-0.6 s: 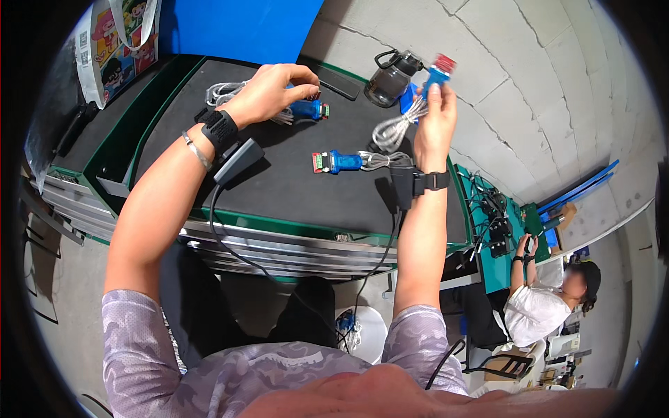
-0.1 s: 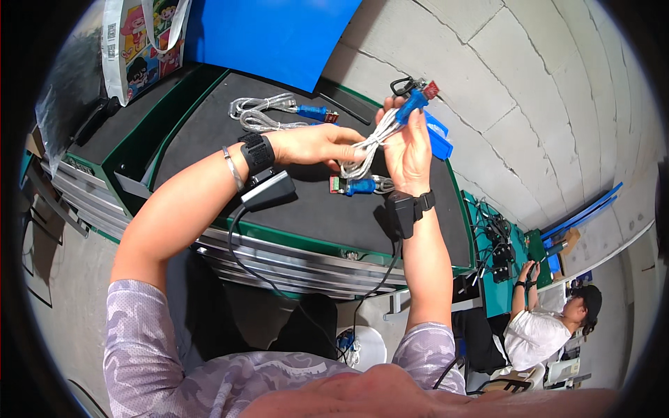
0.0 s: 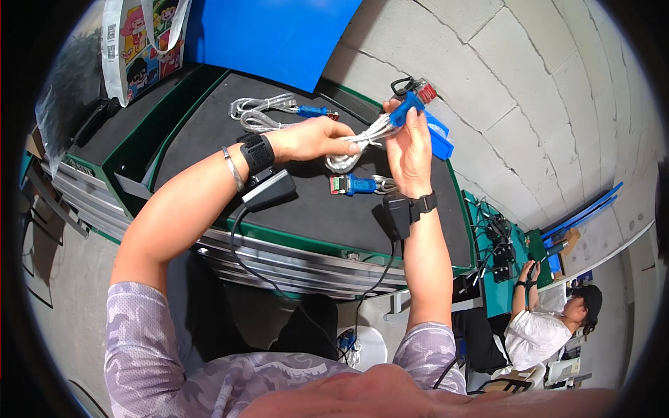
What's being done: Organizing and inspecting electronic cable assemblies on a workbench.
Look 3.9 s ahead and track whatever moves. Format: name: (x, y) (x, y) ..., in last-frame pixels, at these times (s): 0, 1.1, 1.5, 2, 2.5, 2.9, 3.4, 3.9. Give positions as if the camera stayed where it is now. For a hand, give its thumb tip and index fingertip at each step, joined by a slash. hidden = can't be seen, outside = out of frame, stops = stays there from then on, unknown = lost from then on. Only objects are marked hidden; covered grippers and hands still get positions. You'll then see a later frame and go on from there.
coiled silver cable with blue serial adapter: (376, 130) (352, 106) (352, 108) (352, 104) (345, 102) stops
small red and green terminal board: (426, 93) (403, 115) (402, 114) (405, 114) (401, 116) (414, 112) (411, 112) (424, 115)
left hand: (358, 148)/(356, 150) (349, 125)/(339, 118) (350, 130)/(341, 121) (358, 120)/(348, 113) (353, 118)/(347, 119) (358, 115)/(353, 113) (356, 120)/(352, 119) (351, 116)/(350, 112)
right hand: (416, 110)/(405, 100) (396, 124)/(396, 93) (397, 123)/(393, 94) (403, 120)/(395, 96) (404, 114)/(389, 107) (415, 113)/(400, 100) (413, 115)/(398, 104) (429, 121)/(415, 98)

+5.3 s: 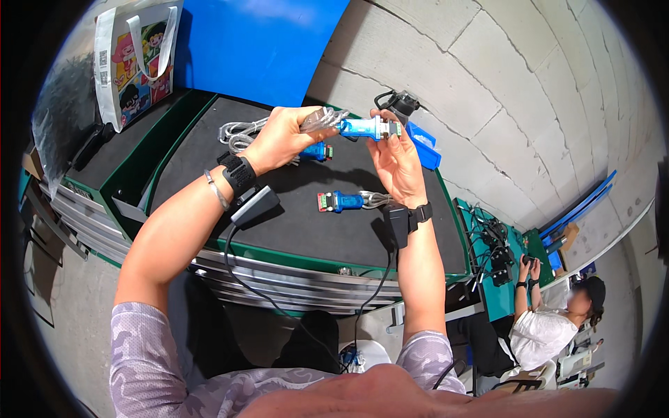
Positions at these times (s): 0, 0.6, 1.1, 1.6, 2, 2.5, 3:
coiled silver cable with blue serial adapter: (329, 120) (326, 120) (329, 124) (332, 126) (328, 128) (334, 158) (337, 133)
left hand: (330, 133)/(330, 128) (330, 134)/(330, 126) (336, 139)/(333, 132) (341, 146)/(337, 135) (338, 149)/(332, 146) (323, 177)/(326, 166) (330, 154)/(336, 133)
right hand: (392, 136)/(384, 111) (387, 136)/(376, 114) (389, 138)/(378, 112) (394, 133)/(382, 106) (387, 133)/(374, 108) (377, 126)/(370, 141) (368, 133)/(353, 131)

